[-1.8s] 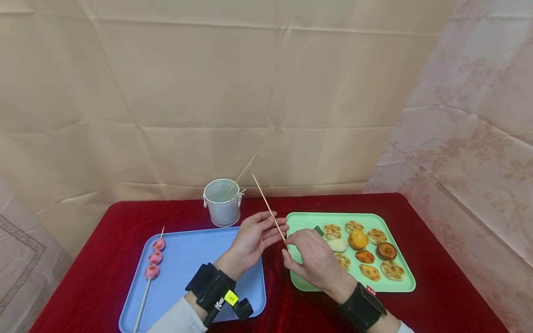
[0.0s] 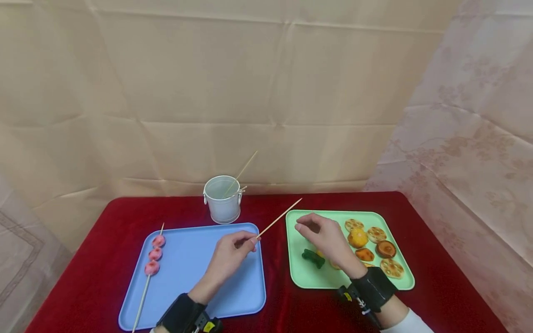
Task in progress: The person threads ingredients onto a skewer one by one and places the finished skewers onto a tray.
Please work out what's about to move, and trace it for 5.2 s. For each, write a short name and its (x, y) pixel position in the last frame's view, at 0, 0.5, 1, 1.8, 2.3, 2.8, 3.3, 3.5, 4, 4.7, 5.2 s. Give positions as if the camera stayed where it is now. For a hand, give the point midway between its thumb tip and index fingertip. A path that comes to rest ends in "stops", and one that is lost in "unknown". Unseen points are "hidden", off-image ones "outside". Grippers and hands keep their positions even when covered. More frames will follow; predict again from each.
wooden skewer: (262, 232) (257, 232) (256, 233) (251, 234) (250, 232) (249, 236) (254, 243) (255, 245) (255, 244) (257, 245) (263, 243)
green pepper piece: (312, 237) (312, 237) (313, 234) (310, 231) (299, 222) (292, 214) (294, 209) (293, 209) (287, 211) (282, 213) (280, 215)
left hand: (259, 240) (254, 240) (251, 241) (248, 242) (247, 241) (246, 245) (249, 251) (250, 253) (251, 253) (255, 252) (261, 249)
right hand: (297, 226) (309, 241) (315, 225) (313, 225) (305, 217) (300, 210) (302, 206) (301, 206) (296, 209) (291, 209) (287, 210)

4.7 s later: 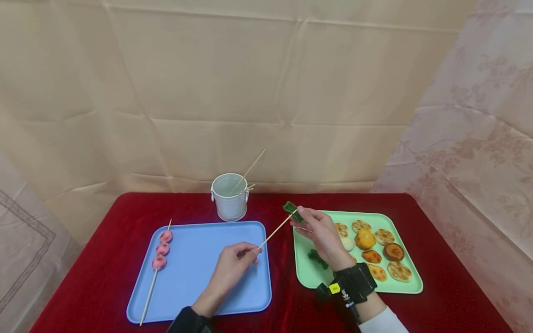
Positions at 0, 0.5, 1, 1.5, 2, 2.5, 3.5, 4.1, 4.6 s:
green pepper piece: (293, 212) (291, 215) (285, 219) (275, 229) (269, 236) (267, 239) (257, 240) stops
yellow pepper piece: (327, 247) (327, 247) (327, 247) (327, 247) (327, 247) (327, 248) (327, 248) (320, 236) (313, 232)
left hand: (262, 251) (267, 248) (269, 244) (268, 244) (269, 243) (266, 245) (257, 248) stops
right hand: (298, 209) (294, 210) (288, 216) (279, 226) (273, 231) (287, 221) (328, 245) (318, 236) (312, 231)

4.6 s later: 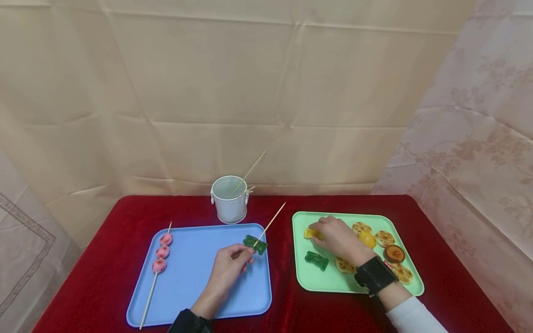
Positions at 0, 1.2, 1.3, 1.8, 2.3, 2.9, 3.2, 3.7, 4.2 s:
green pepper piece: (255, 245) (258, 245) (259, 245) (260, 248) stops
yellow pepper piece: (313, 234) (314, 225) (313, 222) (304, 215) (301, 212) (296, 212) (291, 216) (287, 221) (280, 229)
right hand: (312, 233) (319, 222) (318, 219) (311, 211) (308, 208) (303, 210) (300, 214) (295, 219) (287, 228)

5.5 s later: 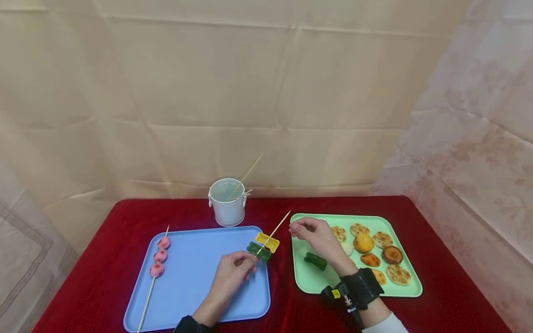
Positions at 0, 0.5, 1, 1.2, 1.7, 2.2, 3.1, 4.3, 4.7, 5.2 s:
wooden skewer: (258, 253) (258, 247) (252, 249) (251, 249) (248, 250) (247, 250) (252, 255) (255, 260) stops
green pepper piece: (259, 252) (259, 246) (253, 248) (251, 248) (249, 248) (248, 248) (253, 253) (258, 257) stops
yellow pepper piece: (267, 242) (267, 236) (261, 238) (259, 238) (256, 238) (256, 238) (261, 244) (266, 249) stops
green pepper piece: (316, 261) (316, 261) (316, 261) (316, 261) (315, 261) (314, 256) (302, 224) (291, 218) (288, 222) (286, 222)
right hand: (292, 227) (299, 224) (315, 234) (319, 246) (321, 260) (321, 255) (309, 224) (299, 217) (296, 220) (294, 222)

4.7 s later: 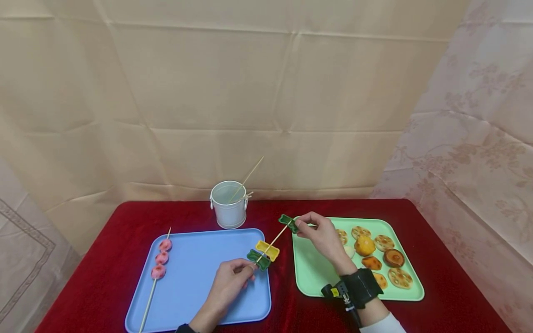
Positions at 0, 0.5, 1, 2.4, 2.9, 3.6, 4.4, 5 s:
wooden skewer: (257, 262) (257, 261) (256, 260) (234, 260) (212, 265) (180, 272) (175, 278) (174, 281)
green pepper piece: (259, 259) (258, 259) (258, 258) (236, 257) (215, 262) (183, 265) (179, 270) (184, 270)
yellow pepper piece: (267, 251) (267, 250) (266, 249) (246, 248) (224, 251) (187, 252) (181, 258) (185, 258)
green pepper piece: (289, 224) (287, 224) (282, 229) (256, 239) (233, 241) (190, 240) (185, 247) (186, 246)
left hand: (258, 268) (258, 268) (257, 267) (234, 265) (212, 273) (184, 279) (174, 285) unknown
right hand: (297, 222) (296, 224) (290, 230) (290, 229) (290, 229) (289, 230) (287, 232) unknown

